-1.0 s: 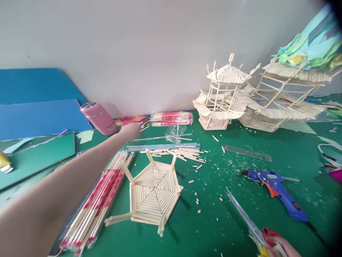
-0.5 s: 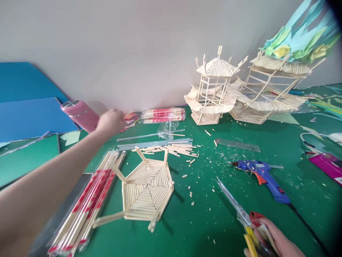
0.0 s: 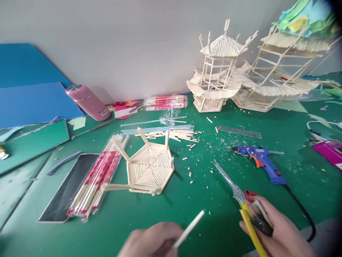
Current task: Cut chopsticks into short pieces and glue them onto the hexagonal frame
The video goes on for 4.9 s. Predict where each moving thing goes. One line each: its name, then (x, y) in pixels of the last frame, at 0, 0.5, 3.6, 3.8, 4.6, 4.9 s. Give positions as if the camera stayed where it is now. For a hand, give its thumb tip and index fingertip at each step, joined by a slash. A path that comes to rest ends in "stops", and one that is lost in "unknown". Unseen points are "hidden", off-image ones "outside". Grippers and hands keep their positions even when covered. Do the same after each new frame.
scissors with red and yellow handles: (243, 202) (242, 207) (243, 208) (245, 217) (237, 218) (235, 219)
short length of wooden chopstick: (189, 229) (191, 196) (198, 192) (198, 185) (197, 189) (197, 190)
left hand: (168, 206)/(175, 201) (184, 201)/(187, 192) (195, 191)/(199, 193) (200, 184)/(200, 191) (199, 189)/(198, 192) (200, 191)/(198, 193)
right hand: (241, 219)/(242, 200) (242, 224)/(242, 204) (243, 225)/(241, 204) (249, 235)/(244, 208) unknown

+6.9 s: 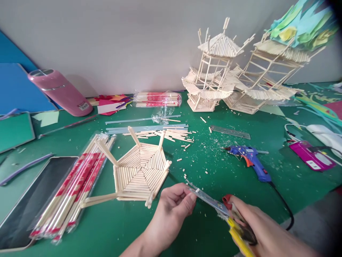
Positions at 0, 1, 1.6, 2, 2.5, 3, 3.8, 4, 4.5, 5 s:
scissors with red and yellow handles: (228, 216) (225, 207) (229, 198) (236, 180) (232, 184) stops
short length of wooden chopstick: (196, 192) (193, 189) (193, 189) (195, 192) (198, 198) (204, 205) (216, 224) (216, 223) (209, 214) (211, 215)
tiny cut chopstick piece: hidden hidden hidden hidden hidden (193, 120) (187, 185) stops
left hand: (197, 193)/(195, 207) (195, 189)/(196, 199) (196, 189)/(196, 195) (198, 193)/(198, 198) (201, 198)/(202, 206) (204, 208)/(209, 210) (214, 229)/(218, 226) (212, 229)/(215, 228) (205, 219)/(210, 216) (206, 219)/(210, 214)
right hand: (243, 237)/(231, 222) (236, 225)/(234, 221) (232, 214)/(234, 213) (237, 190)/(241, 187) (231, 149)/(228, 146) (192, 119)/(193, 116) (192, 186)/(189, 190) (194, 186)/(188, 188) (258, 203)/(249, 183) (255, 199)/(249, 179)

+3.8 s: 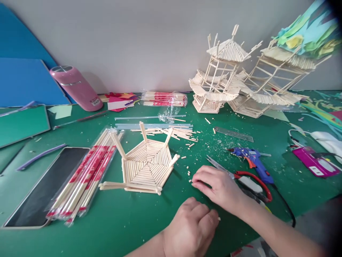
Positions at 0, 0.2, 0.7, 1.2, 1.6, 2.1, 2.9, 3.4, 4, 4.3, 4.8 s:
short length of wooden chopstick: (219, 218) (218, 218) (212, 208) (213, 210) (216, 215) (215, 213) stops
left hand: (216, 222)/(220, 221) (214, 223)/(217, 222) (208, 212)/(213, 211) (209, 213)/(213, 209) (213, 218)/(214, 216) (212, 216)/(211, 219) (213, 210)/(210, 213) (213, 212)/(211, 213) (213, 213)/(210, 216) stops
right hand: (196, 182)/(193, 185) (198, 183)/(192, 184) (260, 203)/(251, 183) (256, 200)/(251, 180) (215, 172)/(211, 174) (200, 175)/(201, 181) (196, 149)/(192, 149) (190, 150)/(191, 151) (188, 167)/(189, 170) (192, 164)/(190, 167) (191, 160)/(188, 160)

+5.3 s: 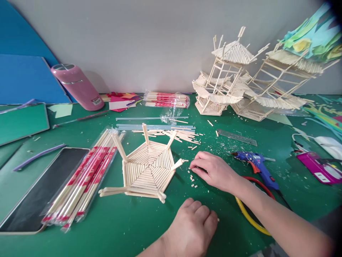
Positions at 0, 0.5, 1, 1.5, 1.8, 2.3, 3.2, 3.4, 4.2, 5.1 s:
scissors with red and yellow handles: (242, 188) (242, 188) (242, 188) (242, 188) (242, 188) (242, 188) (255, 200) (251, 212) (248, 212) (254, 221)
short length of wooden chopstick: (218, 220) (218, 220) (218, 220) (218, 220) (218, 220) (216, 214) (225, 220) (242, 233) (227, 211) (248, 225)
left hand: (215, 221)/(214, 222) (215, 220)/(215, 221) (216, 222)/(215, 222) (216, 222)/(213, 224) (216, 222)/(215, 222) (211, 218)/(216, 215) (224, 222)/(231, 226) (245, 235)/(251, 238) (234, 212)/(241, 228) (255, 229)/(264, 245)
right hand: (193, 169)/(192, 172) (193, 171)/(194, 174) (194, 176)/(194, 179) (193, 182)/(193, 183) (199, 179)/(201, 184) (267, 208)/(267, 190) (260, 221)/(257, 193) (248, 226)/(245, 195) (265, 226)/(246, 203) (232, 226)/(232, 199)

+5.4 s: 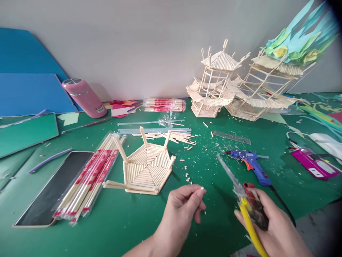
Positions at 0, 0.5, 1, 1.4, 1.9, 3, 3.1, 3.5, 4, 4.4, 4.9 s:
scissors with red and yellow handles: (242, 195) (224, 210) (220, 205) (222, 207) (222, 209) (227, 218) (231, 219) (226, 212) (224, 208) stops
short length of wooden chopstick: (202, 189) (191, 187) (191, 187) (193, 189) (194, 191) (197, 197) (199, 198) (196, 195) (195, 193) (196, 193) (194, 191)
left hand: (207, 189)/(210, 197) (194, 188)/(197, 193) (193, 189)/(197, 193) (194, 191)/(197, 203) (195, 193)/(198, 204) (199, 199)/(199, 212) (200, 200)/(200, 212) (199, 197)/(198, 207) (198, 196)/(197, 205) (198, 194)/(197, 210) (197, 194)/(195, 208)
right hand: (238, 211)/(241, 191) (232, 234)/(231, 201) (228, 233)/(228, 202) (229, 235)/(227, 204) (230, 238)/(226, 207) (245, 250)/(230, 214) (246, 251)/(232, 214) (244, 243)/(233, 226) (243, 240)/(233, 227) (243, 237)/(233, 227) (238, 238)/(231, 227)

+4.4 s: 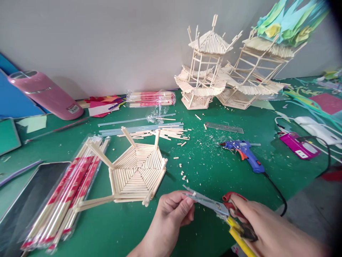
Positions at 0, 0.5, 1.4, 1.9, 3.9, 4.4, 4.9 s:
right hand: (244, 231)/(233, 222) (238, 233)/(231, 222) (237, 247)/(226, 219) (239, 248)/(226, 216) unknown

